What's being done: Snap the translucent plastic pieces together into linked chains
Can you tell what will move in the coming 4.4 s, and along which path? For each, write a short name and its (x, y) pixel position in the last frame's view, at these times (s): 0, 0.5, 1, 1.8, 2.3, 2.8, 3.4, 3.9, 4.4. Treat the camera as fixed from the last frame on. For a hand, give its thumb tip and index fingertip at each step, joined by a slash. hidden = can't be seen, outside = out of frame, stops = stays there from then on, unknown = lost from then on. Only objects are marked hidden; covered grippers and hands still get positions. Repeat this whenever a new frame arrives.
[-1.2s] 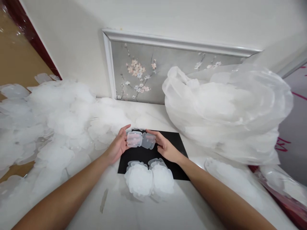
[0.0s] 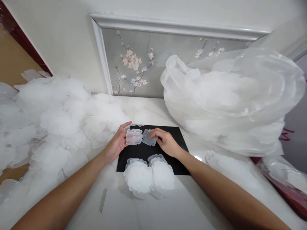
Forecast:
translucent plastic piece: (134, 137) (133, 132) (132, 135) (139, 169) hidden hidden hidden hidden hidden
translucent plastic piece: (150, 137) (152, 131) (152, 133) (159, 165) hidden hidden hidden hidden hidden
translucent plastic piece: hidden hidden hidden hidden hidden (129, 145) (128, 137) (128, 127) (129, 132)
translucent plastic piece: hidden hidden hidden hidden hidden (132, 138) (148, 133) stops
left hand: (126, 130)/(132, 123) (131, 133)/(129, 135) (128, 132)/(131, 128) (141, 164)/(147, 157) (130, 134)/(133, 134) (127, 133)/(134, 129) (126, 137)/(137, 131) (131, 137)/(133, 126) (131, 131)/(133, 130)
right hand: (155, 138)/(150, 140) (156, 130)/(153, 128) (158, 127)/(154, 127) (154, 161)/(154, 158) (142, 121)/(137, 120) (136, 138)/(136, 132) (154, 129)/(153, 127) (161, 119)/(152, 127) (160, 121)/(152, 128)

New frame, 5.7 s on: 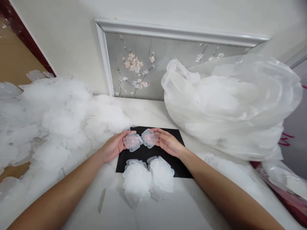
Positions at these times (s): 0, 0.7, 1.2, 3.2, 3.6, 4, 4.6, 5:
translucent plastic piece: (132, 141) (129, 136) (130, 140) hidden hidden hidden hidden hidden
translucent plastic piece: hidden hidden hidden hidden hidden hidden (129, 141) (135, 147)
translucent plastic piece: hidden hidden hidden hidden hidden hidden (141, 140) (155, 146)
left hand: (128, 130)/(135, 132) (130, 132)/(132, 133) (125, 129)/(134, 132) (125, 131)/(127, 129) (116, 130)/(119, 131) (110, 129)/(111, 125) (130, 146)/(132, 142) (137, 137)/(133, 142)

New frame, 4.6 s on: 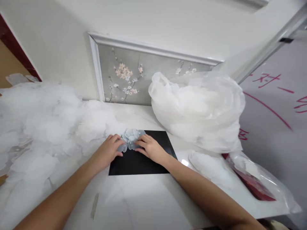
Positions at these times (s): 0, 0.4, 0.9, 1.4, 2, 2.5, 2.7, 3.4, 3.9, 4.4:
translucent plastic piece: (122, 146) (128, 150) (128, 147) (127, 148) (127, 149) (127, 149) (127, 150) (128, 149) (129, 158) (132, 168)
translucent plastic piece: (134, 144) (147, 148) (145, 147) (146, 147) (146, 148) (145, 146) (144, 143) (144, 149) (146, 157) (150, 165)
left hand: (123, 150)/(125, 146) (130, 139)/(126, 145) (127, 144)/(123, 149) (124, 134)/(130, 137) (123, 133)/(130, 138) (122, 132)/(129, 137) (128, 144)/(130, 137) (127, 140)/(128, 140) (131, 150)/(131, 148) (128, 142)/(134, 138)
right hand: (137, 148)/(135, 146) (146, 141)/(148, 139) (149, 133)/(144, 138) (150, 133)/(144, 138) (150, 135)/(144, 139) (147, 149)/(148, 144) (147, 142)/(145, 142) (150, 136)/(145, 140) (145, 149)/(145, 147) (144, 138)/(140, 136)

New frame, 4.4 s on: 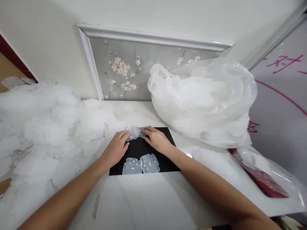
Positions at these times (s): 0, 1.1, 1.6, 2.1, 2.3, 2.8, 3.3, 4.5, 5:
translucent plastic piece: (128, 135) (128, 143) (128, 146) stops
translucent plastic piece: (140, 132) (144, 140) (144, 140) (144, 138) (142, 135) (143, 137) (144, 137) (144, 134) (144, 134)
left hand: (128, 141)/(133, 137) (127, 140)/(129, 141) (124, 138)/(129, 138) (125, 134)/(127, 135) (125, 133)/(127, 135) (124, 134)/(127, 135) stops
right hand: (144, 136)/(140, 134) (147, 131)/(144, 133) (152, 127)/(144, 133) (152, 130)/(143, 130) (148, 134)/(143, 129) (146, 134)/(145, 129) (150, 129)/(146, 129) (148, 132)/(148, 127) (152, 140)/(146, 127)

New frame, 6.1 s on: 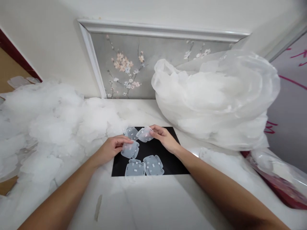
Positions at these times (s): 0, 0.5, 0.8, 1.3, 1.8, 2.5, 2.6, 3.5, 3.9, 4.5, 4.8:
translucent plastic piece: (130, 149) (129, 143) (129, 143) (133, 175) (133, 175) (133, 175) (133, 175) (133, 175) (133, 175) (133, 175) hidden
translucent plastic piece: (145, 134) (144, 138) (144, 138) (154, 169) (154, 169) (154, 169) (154, 169) (154, 169) (154, 169) (154, 169) hidden
translucent plastic piece: hidden hidden hidden (122, 141) (127, 146) (125, 144) (125, 144) (126, 143) (127, 144) (134, 155) (134, 174)
translucent plastic piece: (131, 134) (131, 134) (131, 134) (131, 135) (133, 135) (143, 143) (143, 143) (144, 137) (145, 139) (150, 146) (155, 168)
left hand: (128, 148)/(134, 144) (127, 136)/(131, 137) (126, 135)/(130, 139) (125, 146)/(126, 146) (127, 152)/(128, 151) (123, 155)/(124, 141) (123, 155)/(124, 142) (120, 130)/(126, 134) (119, 130)/(127, 136) (130, 150)/(139, 152) (125, 144)/(127, 142)
right hand: (149, 132)/(148, 133) (150, 136)/(145, 131) (149, 136)/(146, 132) (142, 140)/(136, 141) (141, 140)/(137, 138) (152, 141)/(149, 137) (151, 144)/(147, 139) (150, 126)/(148, 131) (150, 129)/(147, 133) (155, 146)/(151, 144) (146, 148)/(137, 146)

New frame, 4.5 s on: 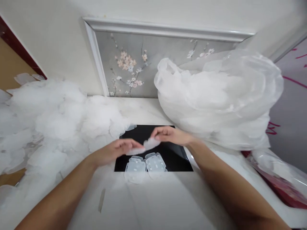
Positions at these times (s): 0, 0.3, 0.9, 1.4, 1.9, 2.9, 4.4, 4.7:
translucent plastic piece: (136, 151) (136, 170) (136, 170) (136, 170) (136, 170) hidden hidden hidden
translucent plastic piece: (152, 143) (156, 165) (156, 165) (156, 165) (156, 165) hidden hidden hidden
translucent plastic piece: hidden hidden (128, 136) (127, 137) (128, 137) (133, 145) (134, 169) (134, 169)
translucent plastic piece: hidden hidden (142, 133) (144, 136) (145, 137) (150, 141) (155, 163) (155, 163)
translucent plastic piece: hidden hidden hidden (131, 126) (131, 126) (131, 126) (127, 129) (125, 127)
left hand: (133, 145)/(141, 148) (128, 140)/(129, 139) (125, 130)/(124, 133) (122, 125)/(127, 131) (120, 123)/(129, 130) (132, 143)/(135, 142) (124, 136)/(124, 137) (119, 132)/(121, 136)
right hand: (157, 143)/(153, 141) (148, 144)/(140, 142) (142, 126)/(146, 129) (152, 122)/(147, 129) (153, 122)/(146, 129) (154, 131)/(151, 133) (134, 130)/(132, 128) (133, 127)/(129, 127)

